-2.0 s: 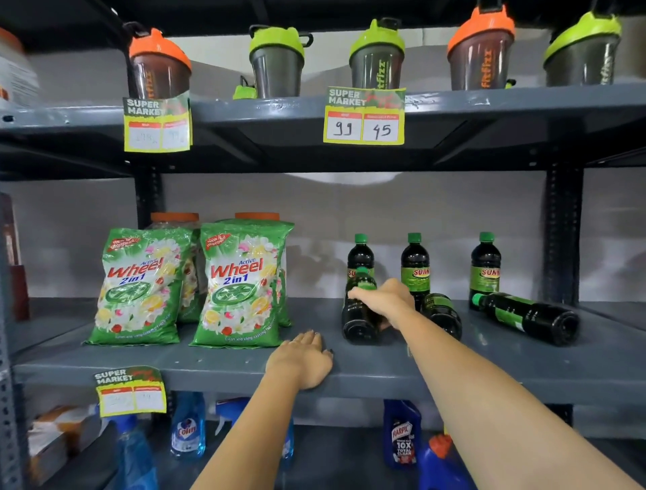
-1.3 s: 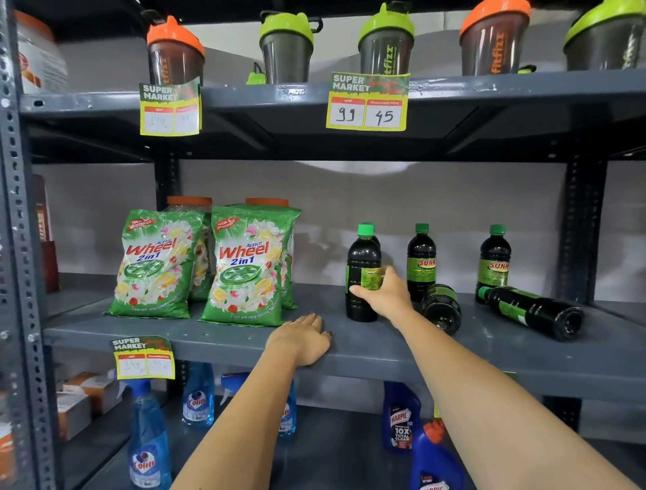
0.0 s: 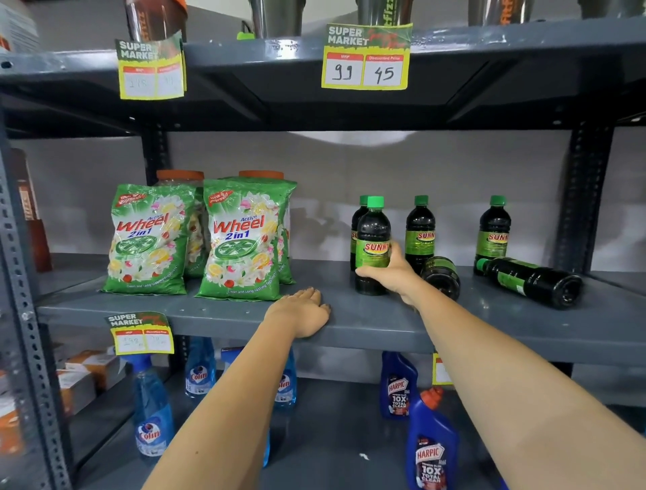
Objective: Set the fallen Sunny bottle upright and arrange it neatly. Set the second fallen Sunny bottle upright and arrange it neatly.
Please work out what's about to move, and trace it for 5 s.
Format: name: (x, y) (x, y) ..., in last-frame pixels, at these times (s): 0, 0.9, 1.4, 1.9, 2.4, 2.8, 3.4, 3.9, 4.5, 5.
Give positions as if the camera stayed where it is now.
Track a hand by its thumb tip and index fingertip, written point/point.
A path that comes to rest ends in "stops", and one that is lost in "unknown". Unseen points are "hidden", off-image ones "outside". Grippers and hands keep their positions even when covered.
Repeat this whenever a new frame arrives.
dark Sunny bottle with green cap: (372, 248) (372, 255) (377, 264) stops
dark Sunny bottle with green cap: (441, 278) (441, 278) (441, 278) (441, 278) (443, 281) (444, 258) (435, 246) (438, 246) stops
left hand: (326, 303)/(316, 288) (323, 304)/(314, 289) (320, 305)/(310, 293) (409, 341)/(416, 330) (447, 327)/(438, 339) stops
right hand: (358, 274)/(379, 246) (351, 287)/(379, 259) (354, 300)/(381, 262) (484, 230)/(480, 232) (427, 252)/(446, 276) (427, 245)/(447, 252) (422, 253)/(445, 228) (434, 263)/(441, 241) (423, 268)/(449, 247) (421, 272)/(445, 249)

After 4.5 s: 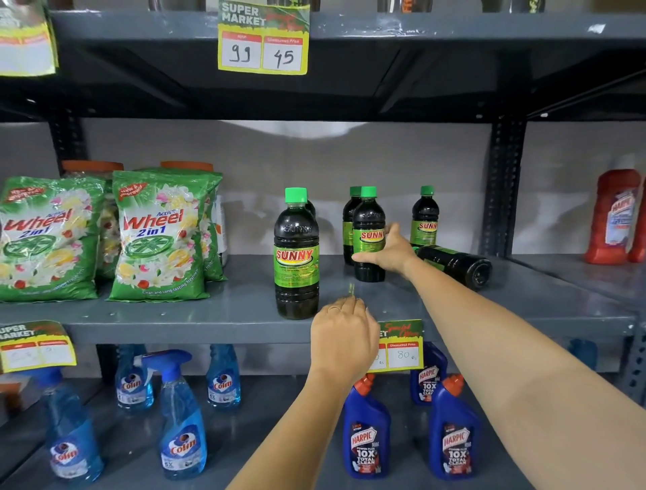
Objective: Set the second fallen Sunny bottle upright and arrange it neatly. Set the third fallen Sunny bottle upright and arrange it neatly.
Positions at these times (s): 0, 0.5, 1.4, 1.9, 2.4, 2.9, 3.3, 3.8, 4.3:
dark Sunny bottle with green cap: (368, 236) (370, 236) (384, 253) stops
dark Sunny bottle with green cap: (455, 266) (455, 266) (455, 266) (455, 266) (455, 266) (455, 266) (459, 268) (454, 235) (451, 235)
left hand: (364, 317)/(357, 325) (364, 315)/(358, 326) (365, 315)/(356, 329) (366, 313)/(360, 328) (365, 309)/(351, 283) (454, 300)/(427, 281) (449, 301)/(423, 284) stops
right hand: (352, 258)/(380, 236) (351, 263)/(376, 239) (366, 292)/(384, 250) (369, 287)/(401, 237) (493, 220)/(497, 212) (452, 223)/(467, 248) (433, 263)/(451, 257) (434, 252)/(463, 238) (432, 252)/(455, 236)

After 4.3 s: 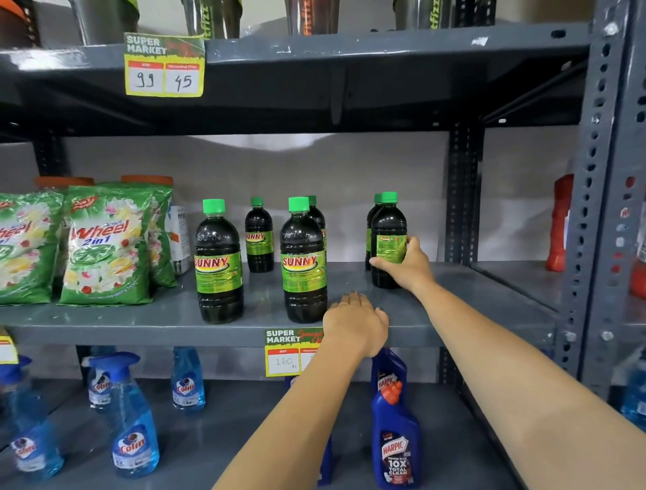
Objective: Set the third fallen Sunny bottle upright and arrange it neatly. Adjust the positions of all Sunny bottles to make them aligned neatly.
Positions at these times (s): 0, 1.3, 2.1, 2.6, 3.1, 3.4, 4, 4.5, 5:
dark Sunny bottle with green cap: (389, 242) (386, 242) (394, 249) (407, 261) stops
left hand: (374, 308)/(357, 292) (374, 309)/(357, 293) (372, 309)/(357, 297) (373, 307)/(357, 296) (348, 282)/(338, 275) (327, 311)/(276, 273) (327, 312)/(300, 298) (327, 310)/(302, 287) (241, 311)/(206, 281)
right hand: (370, 259)/(398, 243) (366, 269)/(396, 244) (375, 265)/(399, 258) (386, 283)/(411, 272) (395, 288)/(417, 260) (392, 304)/(412, 266) (391, 303)/(409, 260) (395, 292)/(430, 248) (291, 300)/(325, 278)

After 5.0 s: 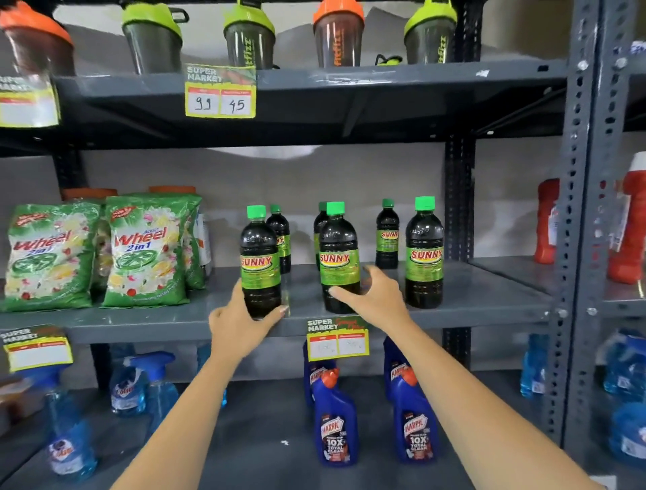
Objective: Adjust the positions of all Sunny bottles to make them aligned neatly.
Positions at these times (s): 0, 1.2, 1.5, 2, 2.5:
left hand: (284, 304)/(248, 279) (282, 304)/(258, 289) (284, 307)/(248, 283) (348, 297)/(298, 275) (344, 294)/(326, 284)
right hand: (330, 292)/(354, 273) (319, 304)/(337, 279) (321, 299)/(366, 251) (401, 291)/(438, 266) (405, 292)/(424, 270)

